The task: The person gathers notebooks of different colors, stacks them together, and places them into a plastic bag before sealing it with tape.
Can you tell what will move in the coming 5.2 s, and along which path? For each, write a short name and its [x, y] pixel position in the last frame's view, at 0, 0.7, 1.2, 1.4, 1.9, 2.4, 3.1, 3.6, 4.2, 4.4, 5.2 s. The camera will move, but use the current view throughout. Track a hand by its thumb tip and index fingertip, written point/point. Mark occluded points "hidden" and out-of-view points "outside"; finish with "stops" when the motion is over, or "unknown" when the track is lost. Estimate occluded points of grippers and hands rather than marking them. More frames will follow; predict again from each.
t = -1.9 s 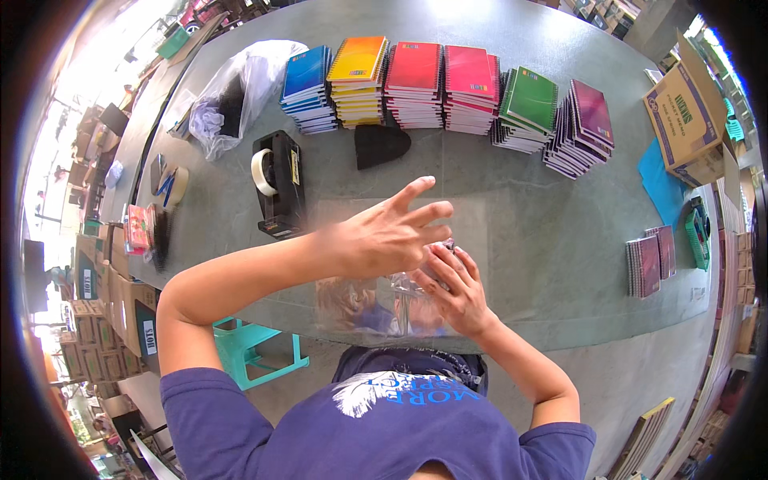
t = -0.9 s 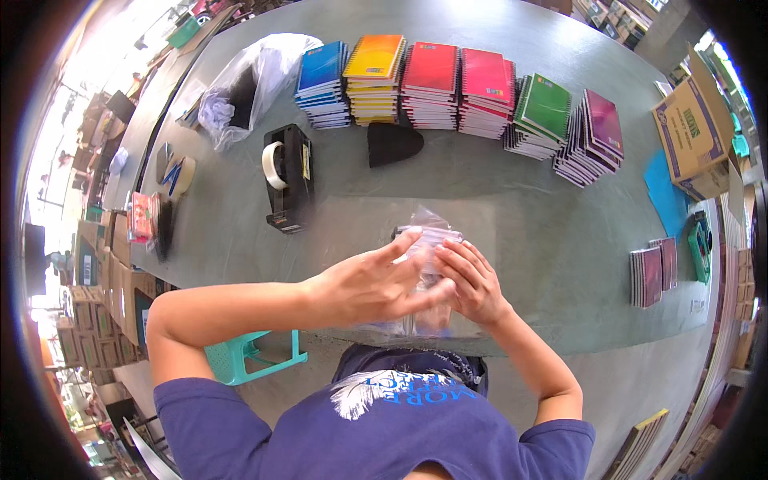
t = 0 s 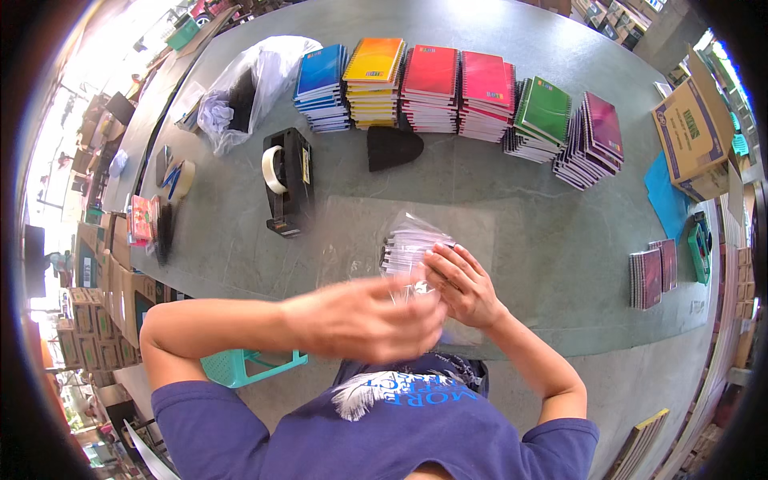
plastic-wrapped notebook bundle: [416, 254] [432, 267] [418, 255] [414, 252] [410, 250] [428, 247] [424, 261] [407, 256] [378, 260] [384, 261] [406, 255]
strip of clear tape: hidden hidden hidden hidden hidden hidden hidden hidden [287, 185] [283, 204] [411, 256]
left hand: [388, 328]/[403, 318] [413, 267]/[417, 261] [412, 243]/[409, 216] [389, 284]/[398, 267] [415, 285]/[407, 216] [414, 242]/[422, 231] [408, 271]/[415, 261] [418, 285]/[423, 275] [281, 186]/[284, 198] [280, 219]/[286, 228] [422, 258]/[419, 263]
right hand: [437, 290]/[420, 268] [433, 294]/[419, 273] [439, 286]/[424, 271] [440, 287]/[427, 270] [424, 272]/[432, 262] [423, 263]/[433, 236] [440, 272]/[433, 250] [438, 266]/[410, 244] [438, 262]/[407, 244] [441, 260]/[413, 239] [439, 263]/[413, 227]

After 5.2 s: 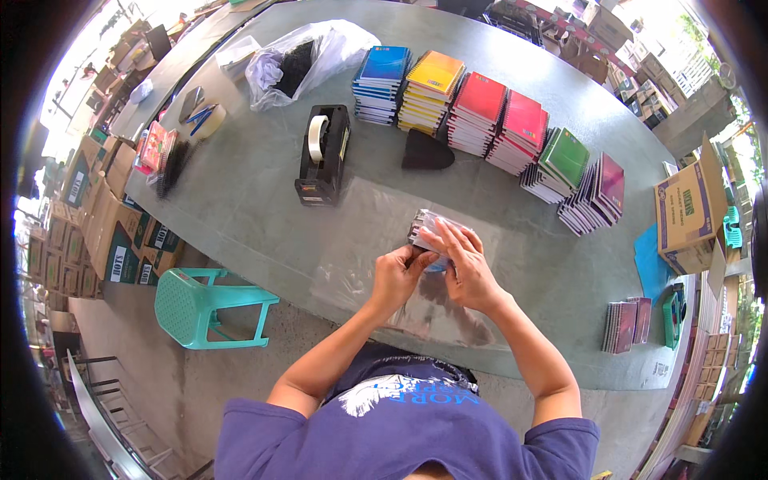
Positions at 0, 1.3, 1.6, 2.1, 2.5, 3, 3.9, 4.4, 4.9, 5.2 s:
plastic-wrapped notebook bundle: [433, 238] [638, 320] [645, 302] [651, 314] stops
stack of assorted spiral notebooks: hidden hidden hidden hidden hidden hidden [458, 205] [483, 236] [485, 249] [501, 254]
left hand: [431, 255]/[425, 261] [501, 356]/[515, 349] [470, 332]/[480, 324] [371, 83]/[372, 71] [381, 79]/[387, 67] [410, 85]/[415, 77] [432, 97]/[436, 82] [476, 122]/[481, 108] [475, 120]/[480, 114] [511, 168]/[526, 170]
right hand: [447, 262]/[436, 220] [603, 335]/[641, 320] [627, 318]/[650, 303] [596, 264]/[608, 246] [480, 178]/[464, 174] [480, 181]/[464, 178] [467, 200]/[462, 196] [490, 238]/[483, 229] [496, 258]/[483, 246] [527, 253]/[508, 243]

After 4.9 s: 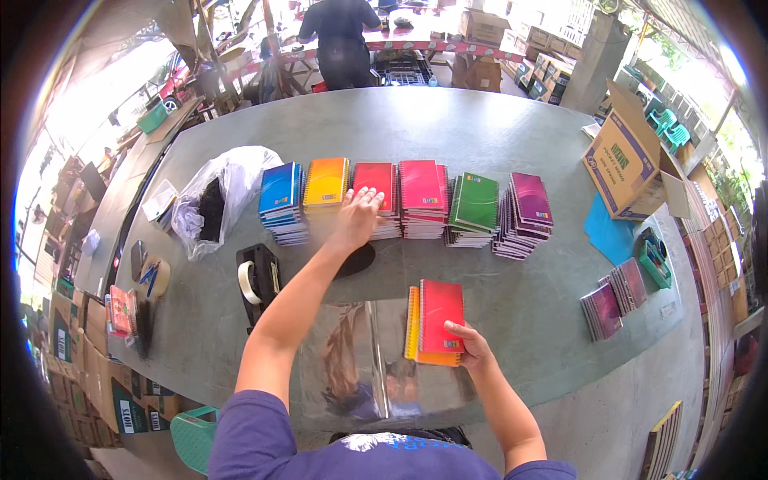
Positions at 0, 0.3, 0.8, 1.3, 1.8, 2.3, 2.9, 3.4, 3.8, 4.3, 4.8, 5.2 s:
stack of assorted spiral notebooks: [437, 322] [453, 319] [466, 316] [463, 318] [476, 320] [480, 326] [502, 338] [493, 347] [381, 368] [372, 371] [373, 368] [387, 368]
left hand: [383, 210]/[386, 201] [425, 251]/[439, 247] [434, 276]/[440, 264] [444, 232]/[445, 222] [496, 224]/[493, 203] [463, 235]/[477, 224] [528, 236]/[529, 214] [457, 375]/[493, 376] [387, 391]/[366, 347] [347, 392]/[330, 360] [378, 390]/[352, 351] [385, 387]/[367, 355]
right hand: [449, 326]/[435, 318] [476, 310]/[456, 305] [486, 303]/[466, 302] [494, 303]/[467, 303] [490, 318]/[479, 311] [498, 319]/[482, 318] [527, 335]/[508, 327] [514, 335]/[485, 328] [402, 388]/[399, 336] [379, 397]/[375, 352] [371, 399]/[377, 339] [381, 395]/[388, 346]

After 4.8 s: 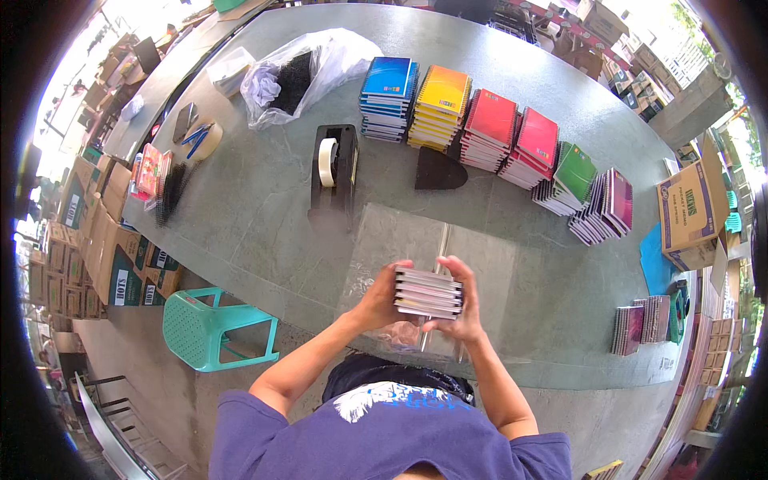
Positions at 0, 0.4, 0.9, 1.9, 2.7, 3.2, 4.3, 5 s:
stack of assorted spiral notebooks: [427, 294] [437, 299] [444, 313] [441, 282] stops
left hand: [422, 319]/[413, 269] [426, 319]/[423, 278] [424, 323]/[429, 284] [436, 316]/[430, 285] [443, 325]/[432, 311] [480, 345]/[473, 342] [441, 251]/[434, 239] [459, 229]/[469, 217]
right hand: [423, 328]/[445, 265] [426, 326]/[449, 276] [431, 338]/[458, 289] [448, 275]/[456, 288] [462, 271]/[460, 299] [554, 292]/[538, 307] [435, 294]/[444, 302] [427, 301]/[431, 274]

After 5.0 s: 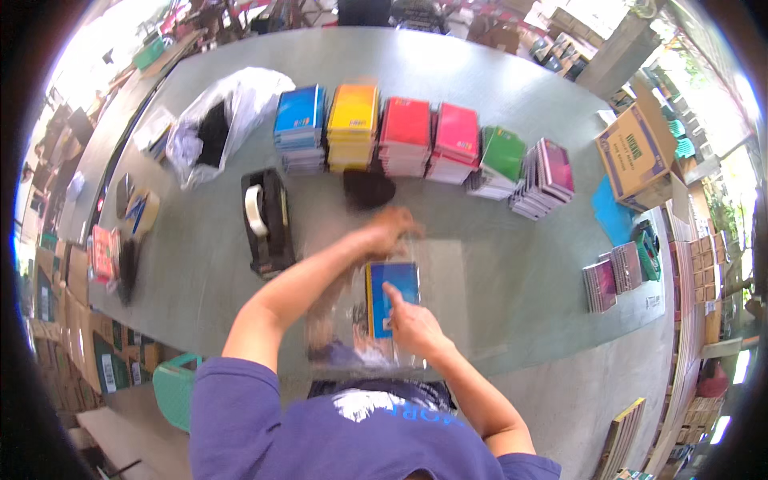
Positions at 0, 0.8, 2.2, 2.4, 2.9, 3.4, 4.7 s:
clear plastic wrapping sheet: [384, 300] [368, 296] [387, 302] [381, 303] [391, 299] [394, 297] [394, 290]
left hand: [401, 239]/[408, 225] [329, 265]/[327, 259] [395, 316]/[385, 316] [396, 318]/[382, 316] [410, 348]/[399, 318] [382, 231]/[381, 221] [257, 241]/[251, 246]
right hand: [386, 318]/[383, 291] [383, 328]/[379, 288] [378, 260]/[369, 229] [418, 249]/[402, 223] [412, 317]/[396, 304] [399, 315]/[400, 308] [398, 308]/[394, 276]

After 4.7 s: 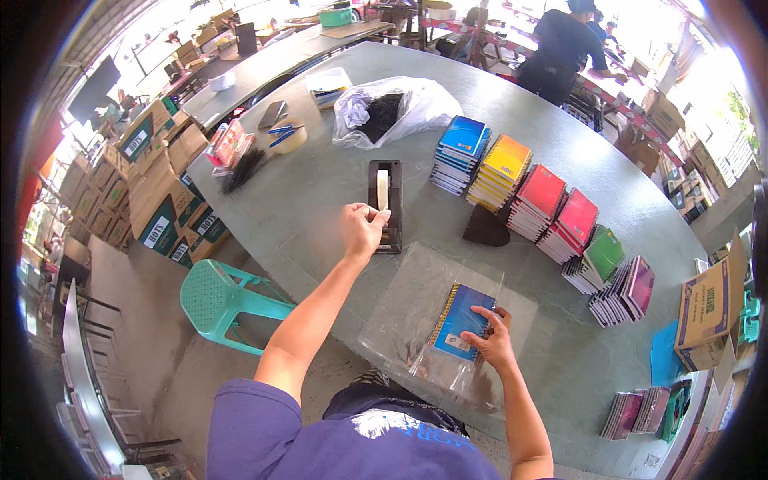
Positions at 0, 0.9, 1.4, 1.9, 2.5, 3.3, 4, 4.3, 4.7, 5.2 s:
stack of assorted spiral notebooks: [463, 322] [453, 321] [470, 309] stops
clear plastic wrapping sheet: [461, 324] [451, 325] [466, 319] [469, 321] [470, 314] stops
left hand: [381, 215]/[373, 216] [447, 319]/[434, 292] [451, 343]/[471, 280] [443, 341]/[476, 303] [436, 333]/[462, 319] [461, 314]/[464, 301] [439, 326]/[458, 315] [445, 327]/[460, 313] [458, 316]/[467, 286] [458, 312]/[465, 295]
right hand: [458, 337]/[470, 310] [460, 331]/[486, 306] [461, 333]/[487, 296] [466, 350]/[496, 329] [459, 342]/[469, 324] [477, 312]/[478, 303] [466, 341]/[468, 322] [463, 338]/[466, 321] [476, 317]/[503, 286] [476, 315]/[475, 304]

